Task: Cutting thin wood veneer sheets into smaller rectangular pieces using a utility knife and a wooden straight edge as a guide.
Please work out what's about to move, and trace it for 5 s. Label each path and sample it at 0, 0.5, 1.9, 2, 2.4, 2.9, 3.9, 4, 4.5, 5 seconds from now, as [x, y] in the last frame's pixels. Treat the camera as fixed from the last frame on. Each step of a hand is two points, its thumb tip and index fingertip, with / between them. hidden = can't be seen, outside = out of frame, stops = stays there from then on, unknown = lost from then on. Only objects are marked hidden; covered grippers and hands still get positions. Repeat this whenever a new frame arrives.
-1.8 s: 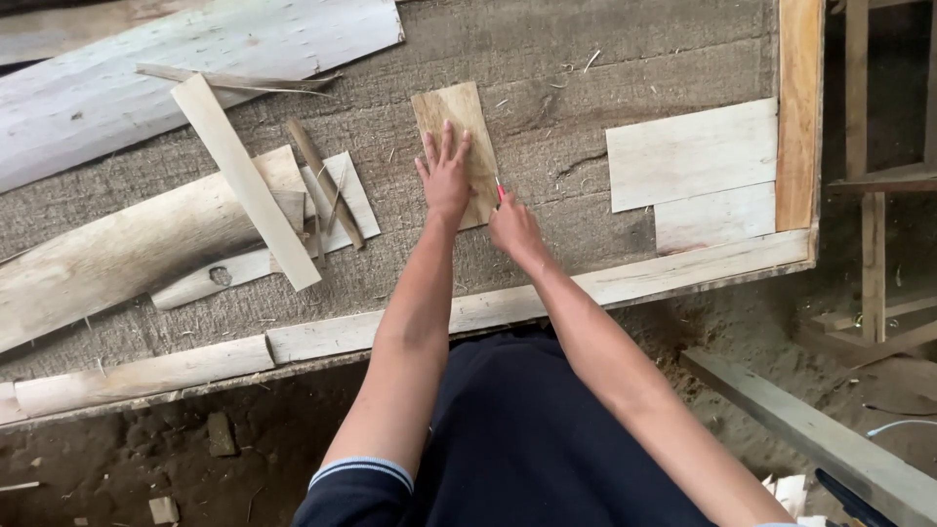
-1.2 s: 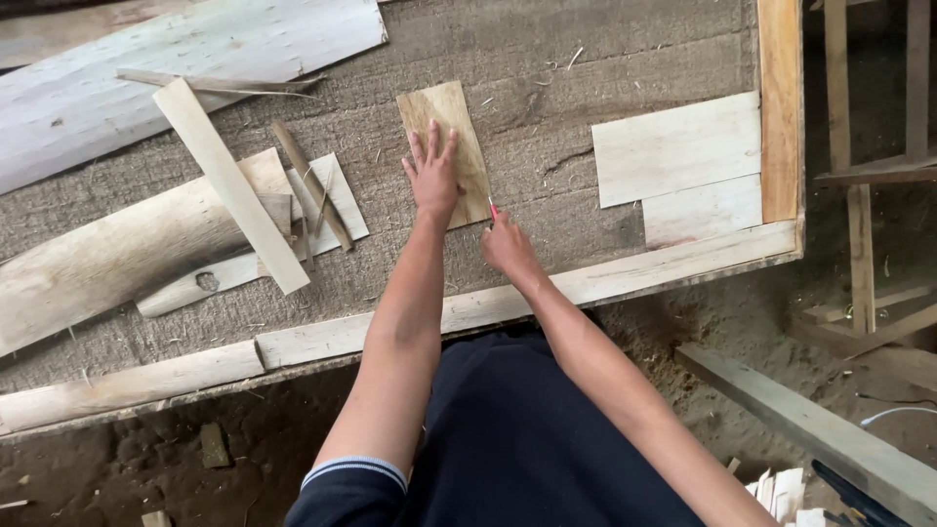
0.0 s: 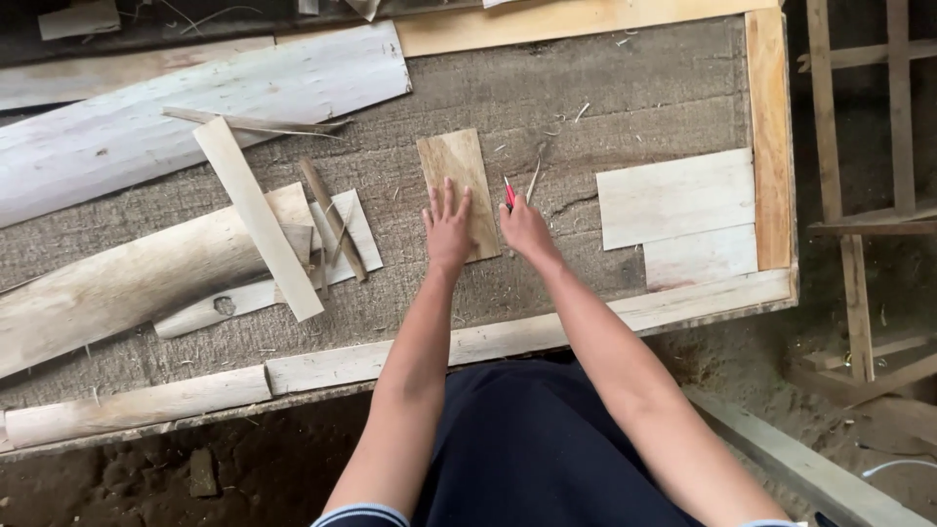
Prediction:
red utility knife: [509, 195] [489, 143] [480, 149] [480, 156] [491, 195] [500, 237] [535, 220] [533, 217] [458, 197] [504, 156]
thin veneer sliver: [534, 179] [534, 179] [534, 179] [534, 179] [534, 179] [534, 179] [527, 208] [528, 201] [398, 219] [389, 220]
left hand: [477, 248]/[469, 191] [477, 249]/[469, 191] [477, 249]/[468, 193] [477, 248]/[469, 193] [476, 248]/[470, 192] [475, 245]/[469, 190] [471, 262]/[466, 236] stops
right hand: [497, 208]/[508, 213] [473, 162]/[488, 168] [471, 167]/[483, 169] [468, 176]/[482, 179] [483, 209]/[495, 210] [488, 256]/[499, 256] [508, 242]/[529, 243] [510, 242]/[526, 241] [443, 220]/[449, 214] [493, 182]/[501, 183]

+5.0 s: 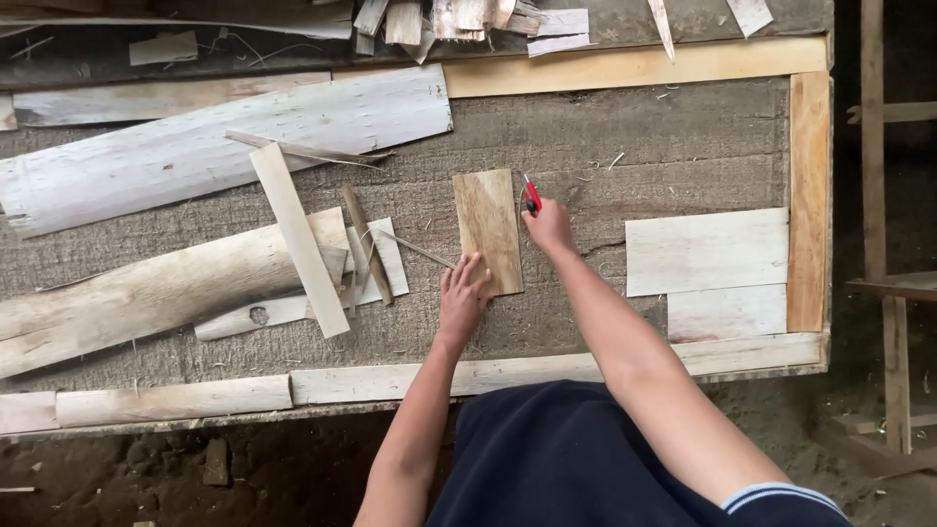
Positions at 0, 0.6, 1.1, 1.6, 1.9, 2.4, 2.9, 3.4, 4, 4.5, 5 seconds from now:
red utility knife: [531, 196] [523, 200] [529, 243] [533, 261] [535, 276] [530, 288] [463, 283] [447, 274] [544, 238] [599, 222] [586, 209]
tan rectangular veneer piece: [489, 233] [489, 233] [489, 233] [493, 247] [498, 265] [485, 285] [469, 329] stops
white veneer sheet with knot hole: [300, 303] [300, 303] [300, 303] [300, 303] [300, 303] [294, 306] [295, 306] [315, 303] [409, 255] [460, 226] [451, 219]
pale wooden straight edge: [300, 240] [300, 240] [300, 240] [300, 240] [300, 240] [300, 240] [300, 240] [300, 240] [335, 224] [358, 212] [354, 162]
brown wooden stick: [367, 244] [367, 244] [367, 244] [367, 244] [367, 244] [354, 240] [393, 243] [420, 253] [424, 241] [403, 209] [391, 196]
small brown veneer scrap: [334, 266] [334, 266] [334, 266] [334, 266] [334, 266] [334, 266] [334, 266] [334, 266] [426, 249] [463, 222] [451, 234]
left hand: [493, 298]/[492, 274] [490, 300]/[490, 274] [480, 294]/[490, 277] [472, 281]/[471, 273] [399, 277]/[388, 268] [408, 291]/[385, 266] [409, 284]/[411, 278] [434, 309]/[431, 310] [382, 288]/[386, 264] [398, 264]/[382, 257] [434, 247]/[403, 241]
right hand: [519, 219]/[526, 222] [508, 217]/[510, 222] [510, 265]/[518, 258] [513, 271]/[520, 267] [515, 281]/[524, 280] [510, 293]/[519, 293] [438, 283]/[448, 284] [417, 280]/[431, 273] [517, 240]/[525, 232] [571, 219]/[577, 216] [554, 208]/[562, 207]

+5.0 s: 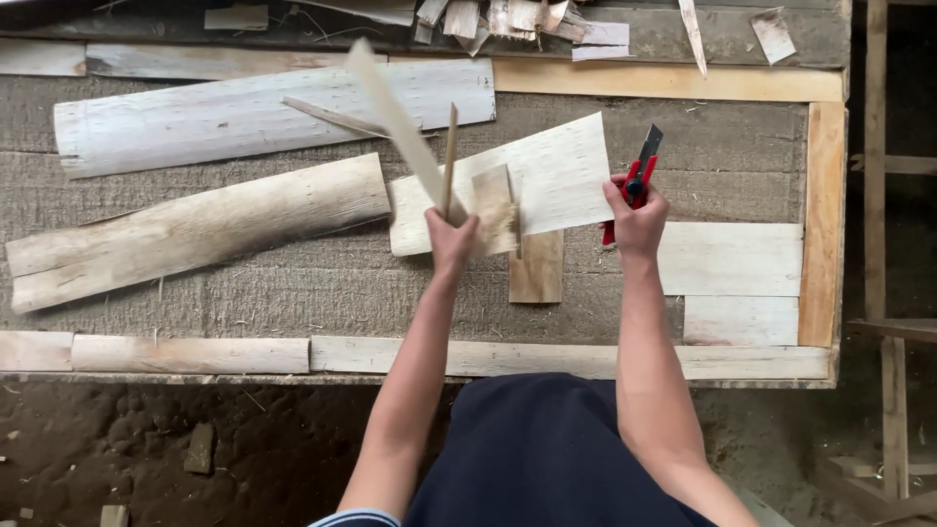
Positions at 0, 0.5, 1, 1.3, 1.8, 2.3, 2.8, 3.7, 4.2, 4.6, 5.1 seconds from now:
red utility knife: [635, 184] [635, 186] [637, 194] [671, 201] [633, 219] [583, 238] [585, 249] [640, 245] [575, 229] [611, 258] [617, 258]
tan rectangular veneer piece: [536, 261] [536, 261] [536, 261] [536, 261] [536, 261] [536, 261] [536, 261] [591, 237] [534, 275] stops
white veneer sheet with knot hole: [505, 186] [504, 187] [504, 192] [529, 192] [483, 211] [445, 239] [417, 246] [477, 261] [475, 264] [488, 263] [488, 262]
pale wooden straight edge: [410, 135] [495, 126] [487, 148] [365, 130] [297, 181] [251, 210] [237, 217] [328, 198] [350, 198] stops
brown wooden stick: [449, 161] [539, 157] [509, 153] [415, 171] [265, 199] [224, 245] [210, 253] [296, 227] [328, 224] hidden hidden
small brown veneer scrap: [495, 209] [525, 214] [523, 214] [475, 214] [398, 213] [322, 212] stops
left hand: [482, 216]/[450, 210] [525, 229]/[492, 209] [524, 234]/[492, 220] [445, 211]/[399, 204] [358, 228]/[325, 228] [322, 255]/[310, 249] [312, 273]/[293, 273] [378, 260]/[359, 253] [394, 273]/[368, 261] stops
right hand: [605, 181]/[612, 182] [605, 184]/[612, 183] [610, 190]/[616, 189] [645, 194]/[649, 195] [607, 213]/[616, 218] [560, 244]/[568, 241] [545, 264]/[576, 267] [611, 261]/[628, 257] [564, 250]/[566, 239] [587, 276]/[601, 271] [594, 270]/[604, 265]

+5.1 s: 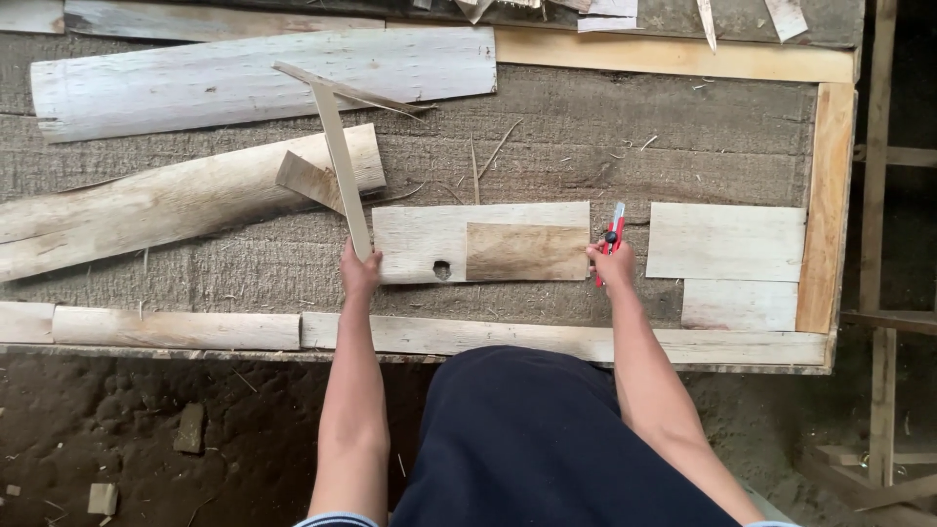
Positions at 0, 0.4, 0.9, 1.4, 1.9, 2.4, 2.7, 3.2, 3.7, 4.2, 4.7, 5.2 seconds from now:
red utility knife: [612, 239] [617, 236] [627, 216] [624, 210] [624, 221] [619, 223] [618, 231] [618, 213] [545, 208] [524, 231] [560, 253] [519, 259]
tan rectangular veneer piece: [529, 252] [531, 254] [537, 233] [550, 162] stops
white veneer sheet with knot hole: [480, 242] [484, 244] [490, 250] [494, 246] [495, 243] [498, 249] [494, 258] [487, 240] [507, 221] [507, 221] [503, 216] [491, 206]
pale wooden straight edge: [343, 170] [348, 172] [357, 175] [355, 181] [340, 183] [340, 199] [341, 206] [335, 179] [370, 168] [493, 164] [542, 192] [483, 205]
left hand: [383, 256]/[356, 236] [385, 257]/[364, 237] [389, 260]/[371, 239] [383, 253]/[379, 252] [374, 249]/[372, 244] [366, 249]/[360, 245] [360, 255]/[354, 248] [358, 245]/[350, 238] [416, 234]/[412, 224] [414, 234]/[378, 226] [456, 275]/[451, 200] [453, 270]/[434, 199]
right hand: [588, 250]/[598, 246] [591, 244]/[600, 242] [601, 223]/[612, 220] [595, 228]/[612, 222] [595, 236]/[608, 231] [602, 235]/[610, 236] [601, 247]/[607, 247] [598, 226]/[609, 224] [511, 217]/[532, 211] [495, 249]/[514, 239] [530, 263]/[548, 255] [494, 276]/[507, 264]

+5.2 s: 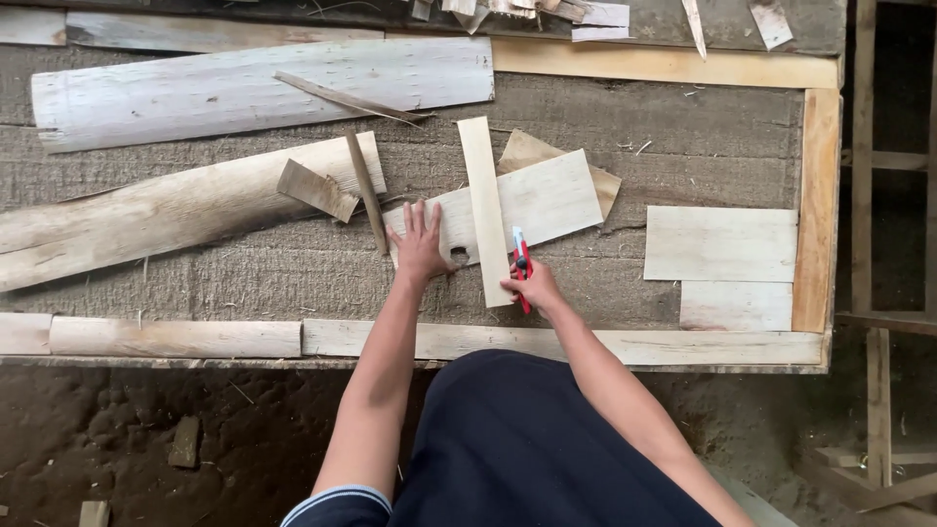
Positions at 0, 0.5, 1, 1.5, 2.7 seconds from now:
red utility knife: [523, 265] [510, 264] [501, 257] [578, 223] [583, 243]
white veneer sheet with knot hole: [495, 214] [492, 217] [493, 217] [493, 217] [465, 242]
pale wooden straight edge: [486, 212] [468, 218] [454, 218] [462, 224] [416, 210]
left hand: [457, 277]/[439, 207] [469, 266]/[448, 209] [459, 229]/[451, 225] [459, 239]/[455, 230] [417, 213]/[414, 215]
right hand: [499, 283]/[511, 270] [496, 282]/[500, 276] [481, 275]/[489, 270] [555, 240]/[570, 236] [557, 255]/[572, 260]

